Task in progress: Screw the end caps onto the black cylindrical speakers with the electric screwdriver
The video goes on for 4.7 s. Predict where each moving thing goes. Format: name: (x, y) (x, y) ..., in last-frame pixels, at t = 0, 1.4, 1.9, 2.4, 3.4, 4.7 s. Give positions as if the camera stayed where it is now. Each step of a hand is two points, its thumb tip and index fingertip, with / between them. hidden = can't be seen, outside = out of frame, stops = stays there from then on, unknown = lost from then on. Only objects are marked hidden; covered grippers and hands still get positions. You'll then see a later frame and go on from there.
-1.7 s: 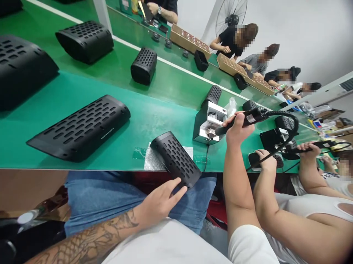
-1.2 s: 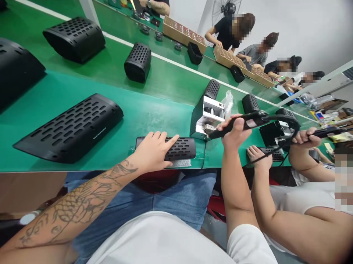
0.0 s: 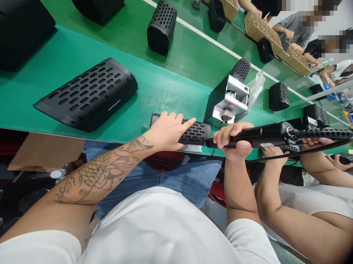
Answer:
black electric screwdriver: (251, 136) (267, 109) (238, 136) (225, 138) (274, 115) (290, 192)
left hand: (183, 144)/(192, 120) (165, 144)/(160, 113) (166, 145)/(161, 113) (167, 147)/(161, 112) (167, 150)/(162, 115) (177, 160)/(183, 159)
right hand: (239, 143)/(231, 138) (273, 98)/(260, 103) (231, 141)/(216, 133) (202, 147)/(204, 138) (277, 102)/(265, 106) (342, 255)/(279, 185)

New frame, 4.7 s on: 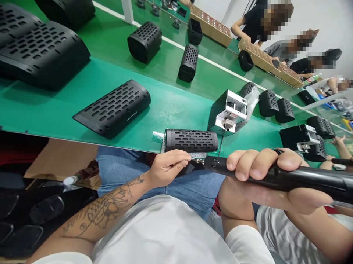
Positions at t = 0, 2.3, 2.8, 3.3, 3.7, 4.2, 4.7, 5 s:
black electric screwdriver: (281, 175) (231, 163) (233, 153) (235, 146) (264, 146) (263, 115) (283, 134) (283, 165)
black cylindrical speaker: (191, 141) (192, 104) (221, 73) (224, 81) stops
black cylindrical speaker: (189, 63) (189, 63) (189, 63) (203, 61) (191, 66) (183, 140) (185, 141) (188, 140)
left hand: (187, 162)/(192, 162) (185, 125)/(171, 106) (217, 90)/(207, 77) (207, 78)/(194, 65) (191, 80)/(176, 70) (163, 148)/(169, 127) (169, 150)/(167, 123) (190, 158)/(196, 148)
right hand: (319, 212)/(274, 171) (252, 173)/(226, 161) unknown

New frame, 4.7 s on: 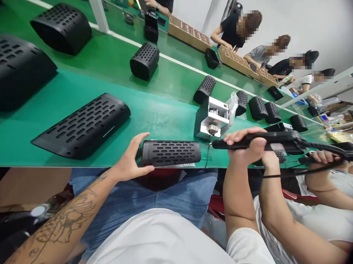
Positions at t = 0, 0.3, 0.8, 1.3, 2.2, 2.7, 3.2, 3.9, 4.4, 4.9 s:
black electric screwdriver: (256, 142) (251, 181) (236, 206) (226, 223) (242, 173) (233, 161) (228, 163) (238, 122) (218, 166) (201, 155)
left hand: (154, 164)/(150, 135) (174, 172)/(180, 160) (173, 172)/(176, 175) (172, 174)/(175, 177) (153, 167)/(148, 137) (154, 166)/(153, 138) (154, 166)/(153, 140) (156, 166)/(154, 140) stops
right hand: (261, 137)/(247, 132) (276, 202)/(242, 174) (222, 239)/(249, 217) outside/(244, 257) (240, 176)/(229, 160) (225, 160)/(220, 158) (213, 168)/(215, 164) (237, 111)/(233, 118) (217, 174)/(205, 161) (184, 160)/(190, 159)

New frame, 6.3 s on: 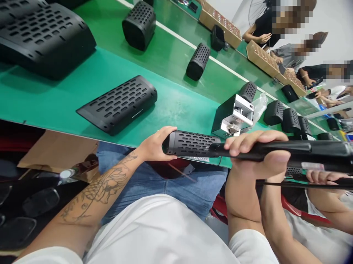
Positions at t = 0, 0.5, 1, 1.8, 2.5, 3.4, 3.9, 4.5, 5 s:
black electric screwdriver: (273, 153) (210, 149) (208, 148) (272, 123) (268, 159) (289, 141) (275, 128) (246, 152) (241, 150)
left hand: (175, 155)/(177, 129) (177, 157)/(178, 128) (176, 155)/(177, 128) (192, 166)/(211, 152) (194, 153)/(206, 134) (195, 154)/(204, 132) (178, 152)/(183, 124) (177, 153)/(181, 127) (177, 153)/(181, 126)
right hand: (281, 148)/(255, 142) (187, 151)/(189, 149) (176, 157)/(183, 151) (270, 111)/(259, 120) (253, 152)/(249, 153) (285, 131)/(276, 131) (276, 117)/(268, 122) (231, 148)/(228, 148) (219, 152)/(221, 153)

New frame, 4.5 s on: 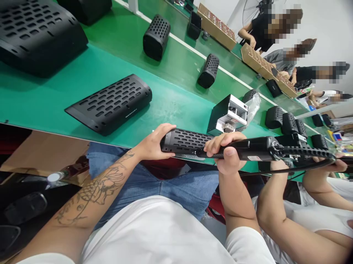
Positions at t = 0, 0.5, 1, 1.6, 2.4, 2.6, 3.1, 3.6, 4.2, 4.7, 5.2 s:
black electric screwdriver: (240, 150) (234, 149) (274, 125) (278, 134) (208, 140) (207, 140) (230, 138) (265, 122) (273, 131) (274, 151) (264, 166)
black cylindrical speaker: (189, 142) (188, 142) (191, 141) (191, 142) (185, 144) (184, 144) (187, 143) (198, 75) (212, 67) stops
black cylindrical speaker: (208, 71) (208, 71) (208, 71) (208, 71) (208, 71) (208, 71) (208, 71) (208, 71) (208, 71) (236, 64) (104, 23)
left hand: (173, 153)/(176, 127) (173, 153)/(176, 125) (173, 154)/(176, 129) (174, 154)/(176, 128) (176, 155)/(178, 127) (176, 156)/(178, 128) (174, 154)/(174, 129) (191, 94)/(175, 77) (219, 90)/(215, 69) (231, 76)/(217, 69) (87, 46)/outside
right hand: (225, 147)/(222, 147) (214, 150)/(215, 151) (274, 113)/(265, 118) (274, 123)/(264, 126) (180, 145)/(186, 145) (176, 149)/(182, 150) (219, 137)/(212, 134) (263, 111)/(259, 118) (265, 127)/(261, 127) (267, 146)/(263, 145) (259, 159)/(253, 158)

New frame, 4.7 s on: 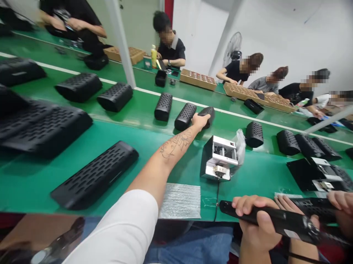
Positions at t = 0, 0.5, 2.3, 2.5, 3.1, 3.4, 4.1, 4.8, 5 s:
black electric screwdriver: (270, 219) (256, 256) hidden hidden (253, 262) (247, 256) (247, 230) (264, 201) outside
black cylindrical speaker: (207, 117) (100, 122) (81, 144) stops
black cylindrical speaker: (163, 106) (163, 106) (166, 165) (178, 201) stops
left hand: (214, 117)/(202, 113) (78, 142)/(72, 113) (144, 185)/(148, 150) (154, 216)/(163, 179) (154, 221)/(164, 183) (155, 220)/(164, 182) (157, 218)/(163, 184) stops
right hand: (259, 210)/(256, 207) (246, 243)/(241, 237) unknown

